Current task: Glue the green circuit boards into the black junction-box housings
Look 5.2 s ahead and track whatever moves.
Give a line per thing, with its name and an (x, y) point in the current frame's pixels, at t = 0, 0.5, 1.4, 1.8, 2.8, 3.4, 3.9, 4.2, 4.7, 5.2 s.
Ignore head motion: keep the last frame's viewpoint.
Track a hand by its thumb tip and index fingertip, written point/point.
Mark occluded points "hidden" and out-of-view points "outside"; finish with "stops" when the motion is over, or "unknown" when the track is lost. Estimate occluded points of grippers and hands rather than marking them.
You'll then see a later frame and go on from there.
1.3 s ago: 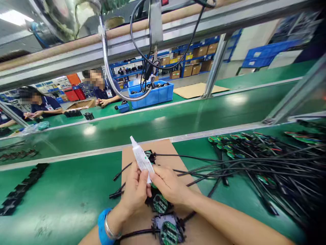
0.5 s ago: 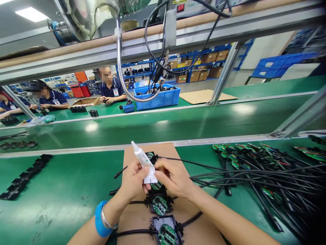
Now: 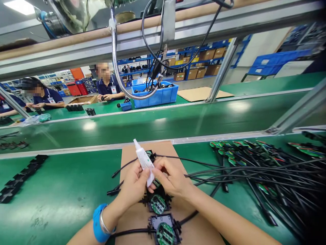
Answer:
white glue tube: (145, 162) (147, 158) (146, 160) (146, 154) (145, 144) (148, 144) (150, 142) (148, 142) (151, 150) hidden
left hand: (154, 167)/(152, 167) (155, 170)/(154, 169) (156, 169)/(155, 168) (159, 163)/(160, 170) (152, 175)/(153, 164) (152, 176)/(153, 165) (152, 176)/(153, 164) (152, 176)/(154, 165) (159, 197)/(157, 179) (158, 199)/(157, 180)

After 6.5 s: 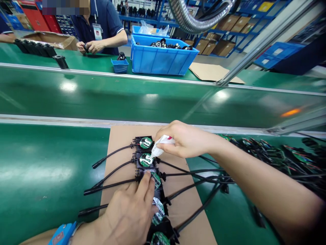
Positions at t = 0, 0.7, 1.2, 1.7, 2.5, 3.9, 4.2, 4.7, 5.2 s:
white glue tube: (161, 146) (163, 176) (169, 176) (172, 175) (171, 224) outside outside outside outside
left hand: (153, 209)/(154, 182) (152, 235)/(156, 201) (150, 233)/(156, 202) outside/(157, 213) outside/(160, 237) outside outside outside outside
right hand: (161, 146)/(161, 151) (168, 176)/(173, 184) (170, 174)/(167, 180) (173, 176)/(172, 180) (180, 228)/(184, 243) outside outside outside outside

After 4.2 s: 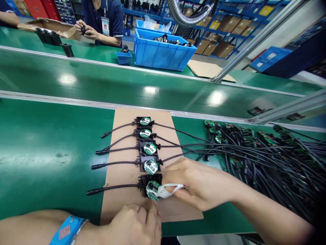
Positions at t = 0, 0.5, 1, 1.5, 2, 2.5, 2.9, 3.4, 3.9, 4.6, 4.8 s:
white glue tube: (168, 191) (166, 183) (171, 187) (188, 121) (188, 113) (190, 117) stops
cabled green circuit board in black housing: (153, 190) (153, 190) (153, 190) (153, 190) (153, 190) (155, 192) (159, 189) (155, 186) (153, 184) (151, 184) (156, 184)
left hand: (153, 222)/(157, 213) (155, 222)/(159, 213) (155, 221)/(158, 212) (154, 213)/(157, 212) (161, 224)/(158, 211) (133, 188)/(137, 186) (140, 195)/(140, 199) (142, 187)/(142, 191) (143, 183)/(143, 189) (138, 180)/(135, 183) (149, 195)/(155, 187)
right hand: (174, 189)/(176, 198) (173, 180)/(175, 190) (177, 186)/(180, 195) (193, 115)/(191, 116) (193, 108)/(195, 109) (180, 188)/(174, 186) (191, 200)/(180, 200) (176, 203)/(169, 199) (165, 201)/(157, 190) (164, 199)/(157, 191) (173, 200)/(164, 190)

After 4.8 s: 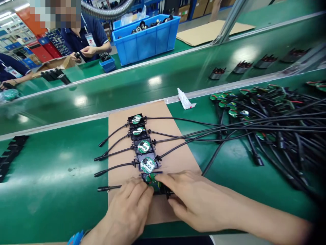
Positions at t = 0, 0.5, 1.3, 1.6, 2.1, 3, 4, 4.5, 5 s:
left hand: (145, 195)/(152, 186) (148, 198)/(159, 191) (152, 203)/(162, 181) (152, 197)/(162, 180) (129, 171)/(133, 173) (132, 163)/(137, 164) (131, 163)/(134, 167) (134, 162)/(133, 166) (132, 176)/(143, 161)
right hand: (173, 198)/(163, 188) (169, 184)/(175, 194) (170, 178)/(171, 182) (170, 168)/(169, 175) (178, 166)/(171, 169) (157, 166)/(152, 166) (156, 168)/(154, 168) (156, 168)/(155, 170) (157, 167)/(153, 167)

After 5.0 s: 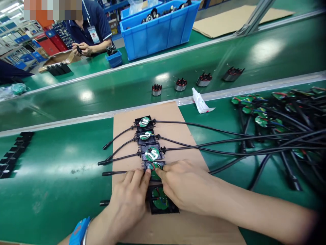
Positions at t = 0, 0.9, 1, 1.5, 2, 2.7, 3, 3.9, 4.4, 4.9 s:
left hand: (137, 187)/(149, 170) (147, 182)/(159, 183) (148, 183)/(158, 184) (151, 187)/(164, 175) (150, 187)/(164, 172) (131, 156)/(134, 158) (136, 155)/(139, 157) (133, 159)/(140, 157) (133, 160)/(143, 151) (148, 160)/(152, 161)
right hand: (166, 181)/(161, 178) (173, 178)/(177, 186) (171, 176)/(174, 183) (171, 176)/(171, 180) (172, 167)/(169, 173) (175, 151)/(169, 150) (170, 159)/(169, 165) (159, 163)/(157, 162) (159, 165)/(157, 165) (170, 161)/(166, 160)

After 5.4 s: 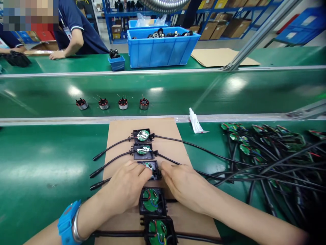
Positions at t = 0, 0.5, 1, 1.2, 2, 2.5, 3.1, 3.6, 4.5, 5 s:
cabled green circuit board in black housing: (149, 169) (150, 168) (150, 170) (150, 172) (147, 178) stops
left hand: (142, 179)/(149, 180) (141, 184)/(154, 175) (145, 184)/(157, 171) (146, 189)/(160, 176) (132, 151)/(131, 150) (131, 151)/(132, 149) (129, 152)/(132, 154) (127, 156)/(136, 148) (140, 160)/(145, 163) (137, 163)/(148, 160)
right hand: (166, 170)/(163, 174) (166, 172)/(163, 173) (165, 170)/(159, 171) (167, 172)/(164, 178) (162, 159)/(155, 160) (152, 155)/(149, 157) (152, 160)/(146, 159) (152, 162)/(149, 159) (159, 157)/(159, 161) (157, 158)/(154, 160)

